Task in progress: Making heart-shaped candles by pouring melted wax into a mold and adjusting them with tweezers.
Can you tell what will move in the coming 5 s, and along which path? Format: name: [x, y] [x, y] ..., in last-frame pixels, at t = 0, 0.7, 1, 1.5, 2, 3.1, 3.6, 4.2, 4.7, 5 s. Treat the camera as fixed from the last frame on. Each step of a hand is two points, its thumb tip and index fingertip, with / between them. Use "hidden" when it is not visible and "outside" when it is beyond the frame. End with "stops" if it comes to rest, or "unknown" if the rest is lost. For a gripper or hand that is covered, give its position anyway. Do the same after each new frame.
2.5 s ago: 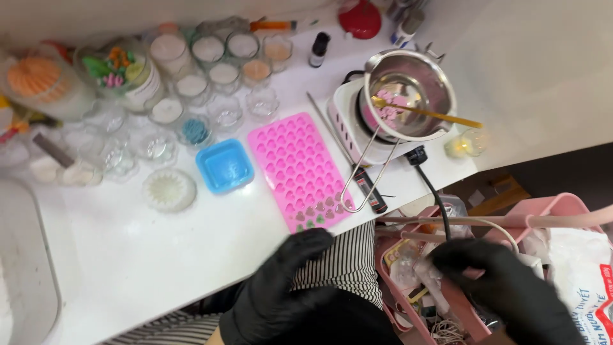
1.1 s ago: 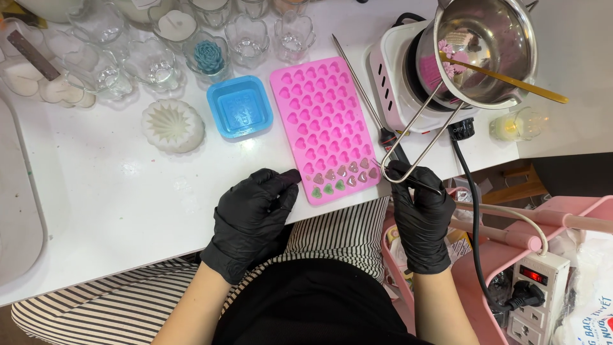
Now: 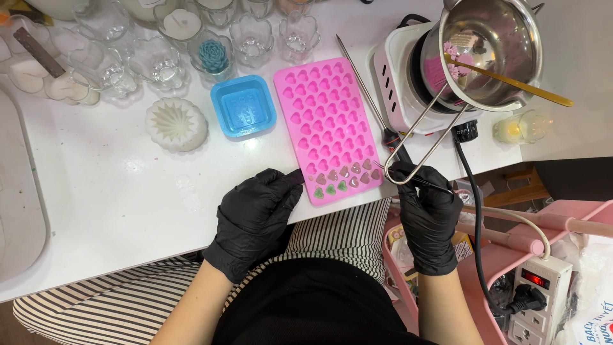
curved metal tweezers: [420, 180] [428, 195] [411, 194] [412, 194] [410, 191] [418, 188] [411, 181] [412, 180] [414, 188] [415, 188]
right hand: [399, 180]/[400, 166] [403, 187]/[407, 182] [398, 195]/[402, 185] [395, 191]/[401, 181] [392, 188]/[402, 177] [401, 182]/[405, 175] [394, 177]/[398, 170] [396, 176]/[402, 170] [397, 185]/[402, 181] [401, 187]/[408, 182]

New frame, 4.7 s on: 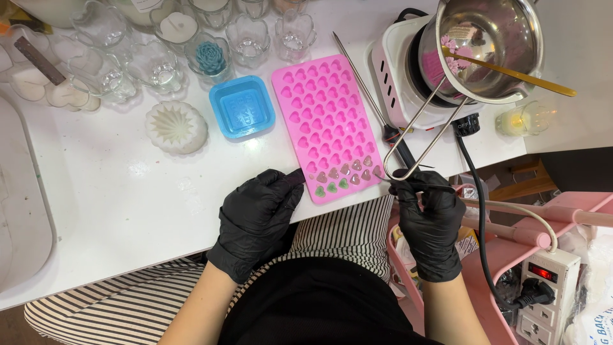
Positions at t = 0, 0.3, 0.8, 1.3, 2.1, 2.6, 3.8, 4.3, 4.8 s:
curved metal tweezers: [415, 185] [415, 185] [402, 190] [403, 187] [396, 196] [388, 208] [400, 182] [404, 173] [396, 168]
right hand: [397, 182]/[402, 178] [402, 184]/[408, 180] [390, 191]/[391, 181] [389, 188]/[395, 182] [380, 191]/[384, 185] [383, 206]/[374, 194] [386, 177]/[393, 169] [387, 174]/[398, 164] [382, 170]/[384, 159]

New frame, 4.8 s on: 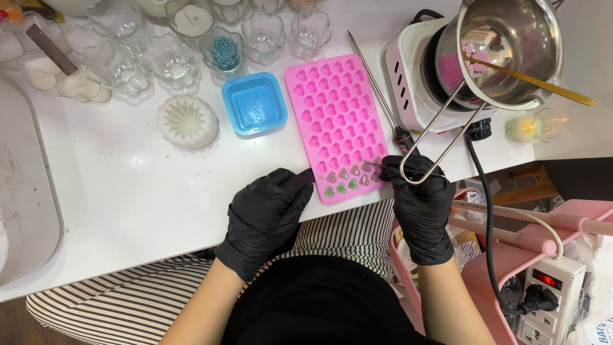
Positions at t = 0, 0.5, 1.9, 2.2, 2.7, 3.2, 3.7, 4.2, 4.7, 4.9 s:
curved metal tweezers: [406, 170] [431, 187] [415, 209] [415, 207] [420, 198] [402, 177] [404, 182] [396, 195] [396, 195] [391, 189]
right hand: [391, 171]/[394, 160] [416, 185]/[420, 176] [412, 204]/[407, 191] [413, 204]/[407, 190] [399, 189]/[404, 181] [388, 173]/[394, 165] [388, 179]/[394, 171] [385, 186]/[384, 178] [381, 184]/[381, 177] [375, 180]/[377, 173]

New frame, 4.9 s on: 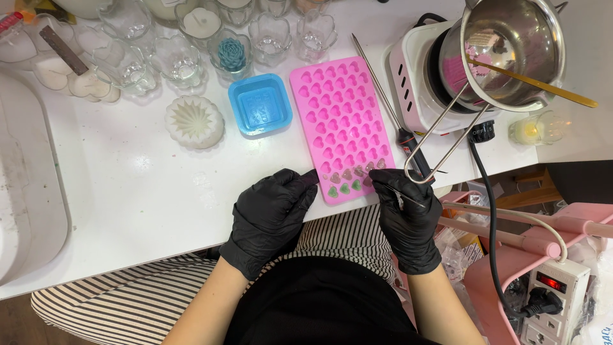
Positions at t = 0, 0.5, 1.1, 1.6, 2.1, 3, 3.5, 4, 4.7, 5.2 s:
curved metal tweezers: [393, 190] [394, 191] [430, 203] [415, 212] [419, 210] [381, 190] [378, 193] [423, 198] [415, 211] [432, 206]
right hand: [377, 181]/[379, 174] [376, 183]/[378, 176] [418, 194]/[422, 190] [411, 208]/[408, 196] [413, 204]/[410, 193] [366, 183]/[368, 176] [364, 187]/[364, 181] [400, 194]/[409, 184] [409, 209]/[409, 197] [421, 201]/[433, 203]

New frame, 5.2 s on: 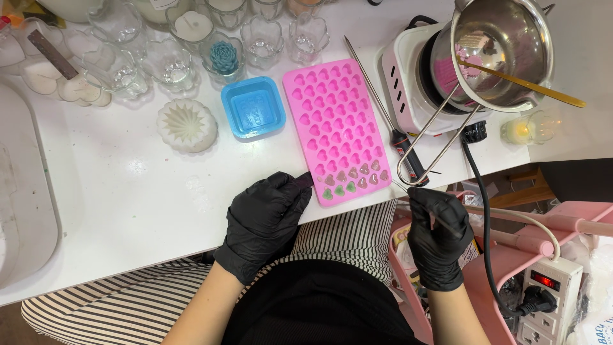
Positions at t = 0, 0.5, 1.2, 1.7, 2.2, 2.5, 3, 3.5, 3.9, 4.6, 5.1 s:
curved metal tweezers: [426, 204] [427, 191] [417, 213] [399, 218] [420, 219] [387, 200] [364, 208] [374, 197] [374, 190] [376, 192] [365, 197]
right hand: [415, 199]/[428, 201] [411, 185]/[416, 178] [406, 203]/[409, 196] [399, 214]/[390, 202] [414, 207]/[416, 200] [367, 200]/[372, 188] [351, 203]/[355, 196] [360, 194]/[366, 187] [360, 195]/[364, 180] [364, 196]/[369, 183] [349, 199]/[356, 187]

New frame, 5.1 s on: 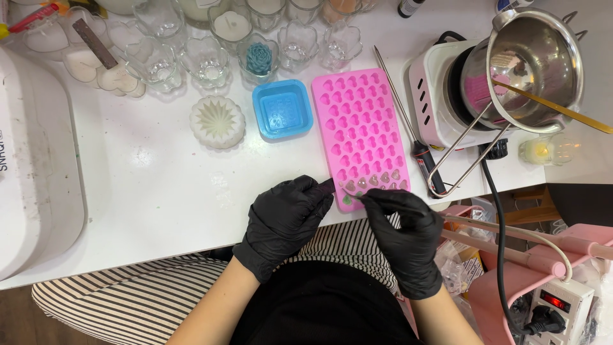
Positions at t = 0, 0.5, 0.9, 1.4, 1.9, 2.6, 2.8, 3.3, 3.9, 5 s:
curved metal tweezers: [383, 203] [375, 203] [374, 204] [377, 203] [381, 202] [456, 217] [449, 214] [432, 210] [432, 211] [436, 208]
left hand: [326, 203]/[333, 188] [325, 204]/[334, 186] [324, 204]/[333, 187] [332, 194]/[329, 184] stops
right hand: [366, 204]/[375, 192] [362, 201]/[370, 191] [362, 202]/[370, 194] [365, 204]/[374, 195] [370, 200]/[376, 192] [444, 212]/[454, 206] [441, 210]/[446, 202] [442, 225]/[421, 202] [439, 223]/[422, 199] [441, 211]/[428, 196]

